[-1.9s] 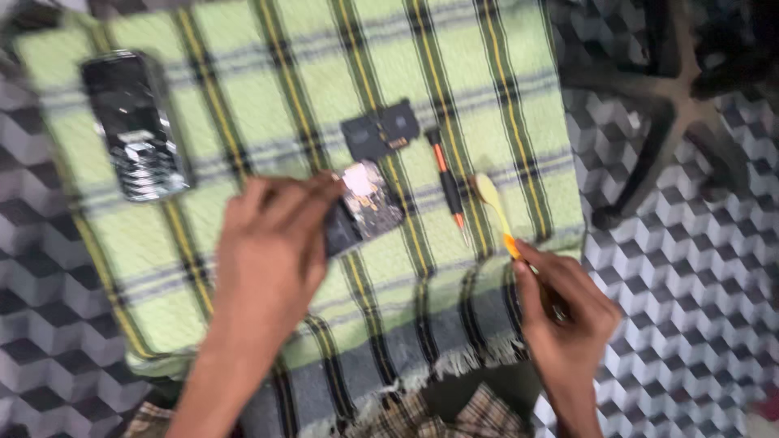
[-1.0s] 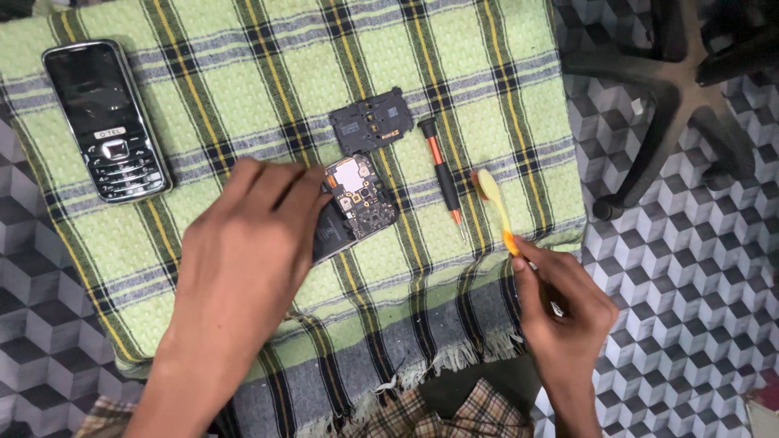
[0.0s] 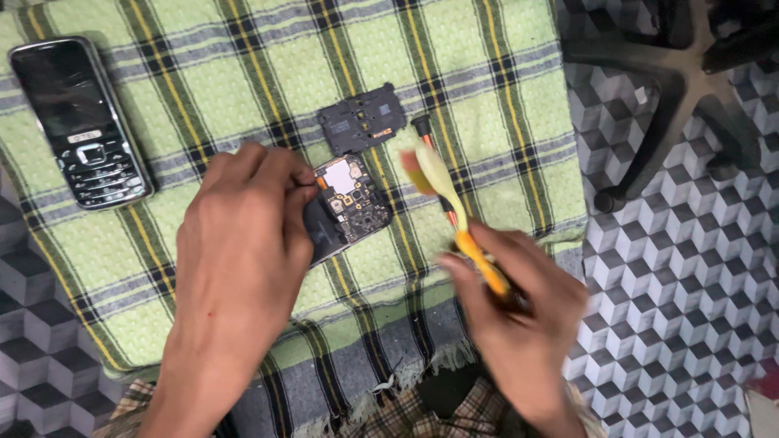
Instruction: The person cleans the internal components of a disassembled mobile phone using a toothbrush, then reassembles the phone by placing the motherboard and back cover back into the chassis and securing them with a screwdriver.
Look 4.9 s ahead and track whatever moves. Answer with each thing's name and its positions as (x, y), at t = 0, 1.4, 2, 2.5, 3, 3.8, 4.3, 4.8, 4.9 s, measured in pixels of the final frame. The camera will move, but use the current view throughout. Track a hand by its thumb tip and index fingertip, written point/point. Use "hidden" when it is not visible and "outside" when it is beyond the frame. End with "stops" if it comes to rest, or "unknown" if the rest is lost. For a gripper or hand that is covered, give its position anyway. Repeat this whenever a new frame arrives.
yellow and orange toothbrush: (463, 231) (468, 148) (453, 134) (490, 131) (363, 193) (367, 177) (383, 132) (484, 100) (484, 100)
left hand: (297, 191)/(299, 183) (350, 257)/(325, 214) (348, 256)/(324, 218) (354, 251)/(331, 209) (345, 246)/(325, 222) (351, 263)/(334, 225) (354, 264)/(323, 233) (349, 259)/(317, 227) (350, 258)/(314, 227)
right hand: (447, 254)/(471, 217) (409, 189)/(388, 189) (410, 173)/(389, 182) (440, 174)/(418, 175) (367, 223)/(372, 196) (366, 239)/(380, 194) (378, 188)/(382, 152) (487, 159)/(501, 124) (455, 185)/(476, 146)

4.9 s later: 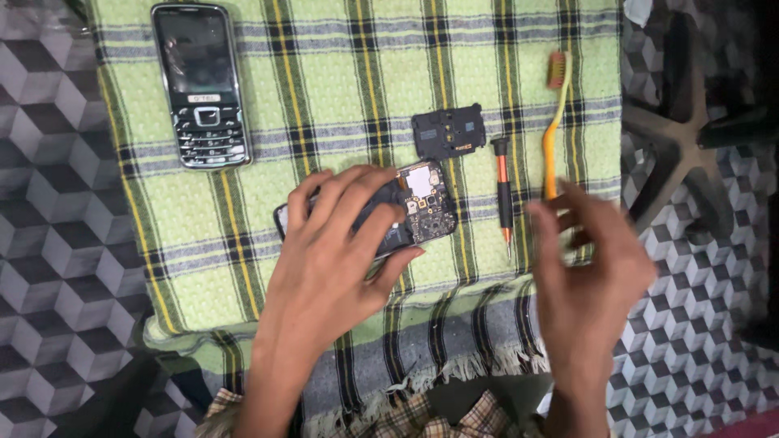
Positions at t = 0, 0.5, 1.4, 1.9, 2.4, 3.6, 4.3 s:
yellow and orange toothbrush: (550, 134) (550, 134) (550, 134) (550, 134) (550, 134) (468, 368) (452, 381)
black and orange screwdriver: (504, 197) (530, 188) (523, 189) (507, 189) (610, 176) (565, 191) (565, 191)
phone motherboard: (426, 201) (426, 201) (426, 201) (429, 201) (459, 301) (419, 324) (421, 326)
left hand: (418, 255)/(394, 222) (421, 258)/(401, 205) (423, 255)/(391, 212) (449, 256)/(411, 141) (437, 322)/(482, 233) (370, 313)/(437, 281) (332, 309)/(441, 281)
right hand: (524, 205)/(549, 174) (514, 188)/(536, 183) (509, 189)/(531, 185) (504, 191)/(512, 184) (587, 182)/(605, 168) (448, 352)/(452, 331) (444, 360)/(435, 345)

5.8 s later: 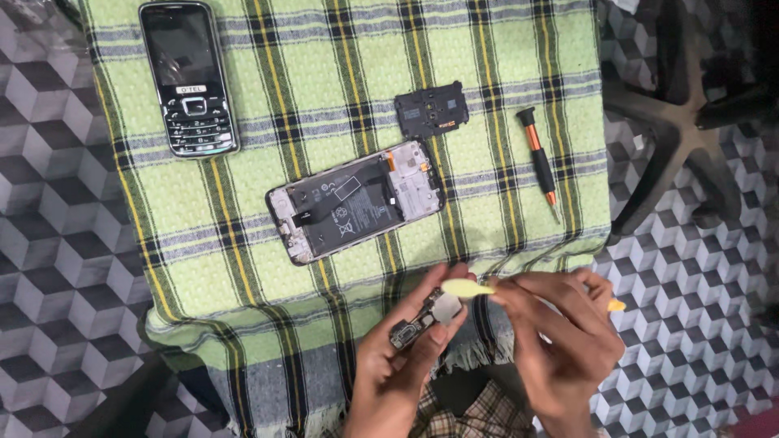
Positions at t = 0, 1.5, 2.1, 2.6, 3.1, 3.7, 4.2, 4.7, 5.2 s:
yellow and orange toothbrush: (531, 296) (536, 356) (501, 378) (488, 401) (488, 404) (495, 367) (496, 366) (498, 346) (497, 349)
phone motherboard: (426, 319) (444, 315) (433, 364) (435, 359) (433, 359) (404, 351) (417, 357) (417, 317) (413, 319)
left hand: (443, 326)/(441, 271) (431, 330)/(424, 295) (417, 408)/(437, 344) (418, 412)/(431, 320) (422, 411)/(426, 318) (400, 406)/(410, 284) (410, 400)/(416, 302) (390, 331)/(389, 298) (405, 329)/(396, 306)
right hand: (506, 309)/(495, 297) (516, 340)/(512, 325) (474, 384)/(477, 369) (469, 395)/(483, 377) (459, 396)/(466, 385) (473, 399)/(473, 382) (482, 359)/(477, 345) (486, 339)/(489, 322) (479, 337)/(483, 317)

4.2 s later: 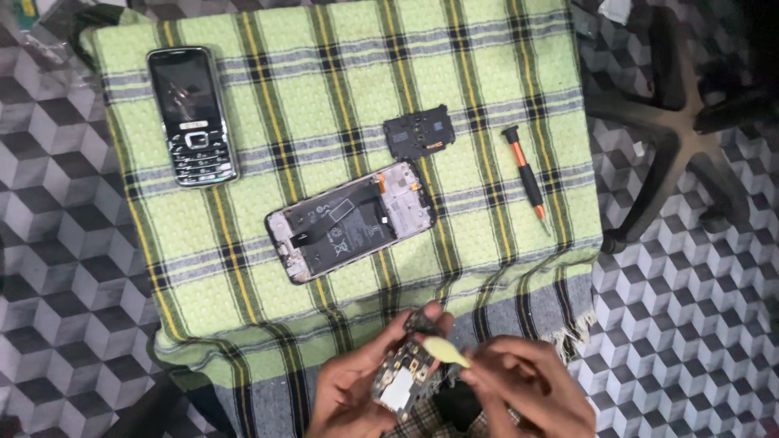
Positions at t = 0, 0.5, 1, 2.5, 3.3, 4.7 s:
yellow and orange toothbrush: (493, 376) (494, 355) (493, 358) (464, 382) (478, 373) (498, 343)
phone motherboard: (408, 367) (414, 328) (410, 329) (406, 318) (397, 319) (420, 315)
left hand: (399, 410)/(407, 314) (386, 342)/(387, 310) (402, 340)/(393, 318) (392, 337)/(379, 305) (392, 339)/(373, 309) (416, 341)/(393, 306)
right hand: (478, 369)/(472, 354) (482, 349)/(483, 332) (474, 347)/(477, 327) (457, 362)/(453, 354) (468, 357)/(464, 337) (486, 342)/(483, 325)

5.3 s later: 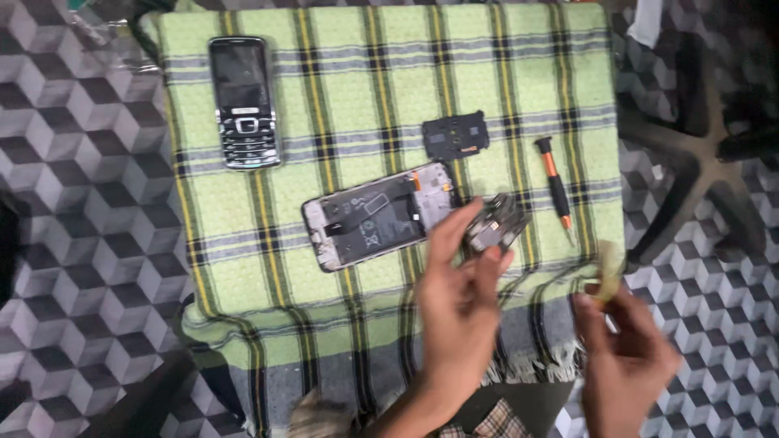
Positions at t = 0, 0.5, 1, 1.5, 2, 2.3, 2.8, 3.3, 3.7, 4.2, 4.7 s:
yellow and orange toothbrush: (606, 298) (604, 331) (603, 349) (616, 356) (493, 293) (481, 263) (461, 235) (468, 248) (465, 256) (440, 242) (445, 271)
phone motherboard: (495, 225) (479, 209) (499, 208) stops
left hand: (489, 266)/(460, 217) (485, 277)/(479, 242) (349, 300)/(344, 281) (371, 291)/(329, 191) (366, 277)/(332, 197) (363, 272)/(337, 199) (364, 272)/(342, 208) (364, 276)/(344, 211) (425, 266)/(389, 184) (360, 210)/(393, 170) (380, 203)/(386, 177)
right hand: (588, 304)/(601, 286) (582, 317)/(569, 306) (555, 351)/(545, 341) (596, 352)/(610, 342) (502, 306)/(485, 266) (485, 271)/(491, 246) (479, 279)/(468, 228) (478, 291)/(467, 244) (477, 302)/(472, 265) (457, 287)/(446, 240) (463, 315)/(448, 276)

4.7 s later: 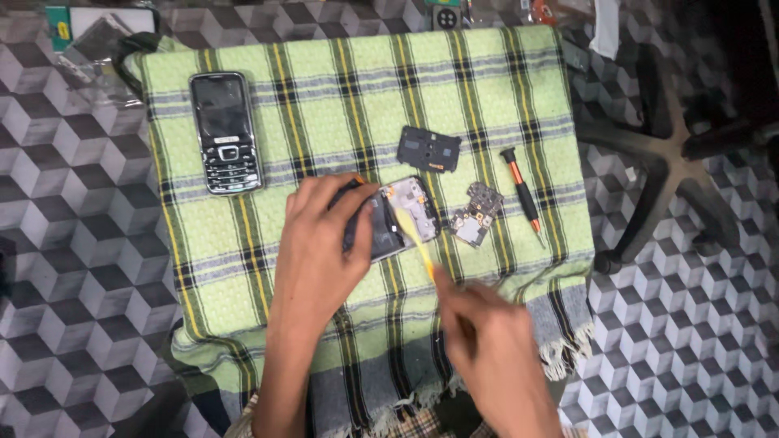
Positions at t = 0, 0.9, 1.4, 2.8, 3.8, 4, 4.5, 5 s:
yellow and orange toothbrush: (432, 270) (445, 249) (432, 259) (489, 262) (436, 247) (429, 243) (442, 218) (445, 246)
left hand: (368, 208)/(372, 184) (404, 256)/(371, 186) (401, 258)/(372, 189) (406, 255)/(386, 199) (376, 171)/(371, 166) (376, 164)/(369, 160) (376, 162)/(370, 161) (400, 243)/(387, 215)
right hand: (451, 310)/(435, 275) (459, 295)/(450, 261) (446, 289)/(435, 255) (498, 280)/(501, 250) (447, 269)/(445, 237) (440, 263)/(439, 234) (475, 246)/(455, 214) (469, 287)/(455, 249)

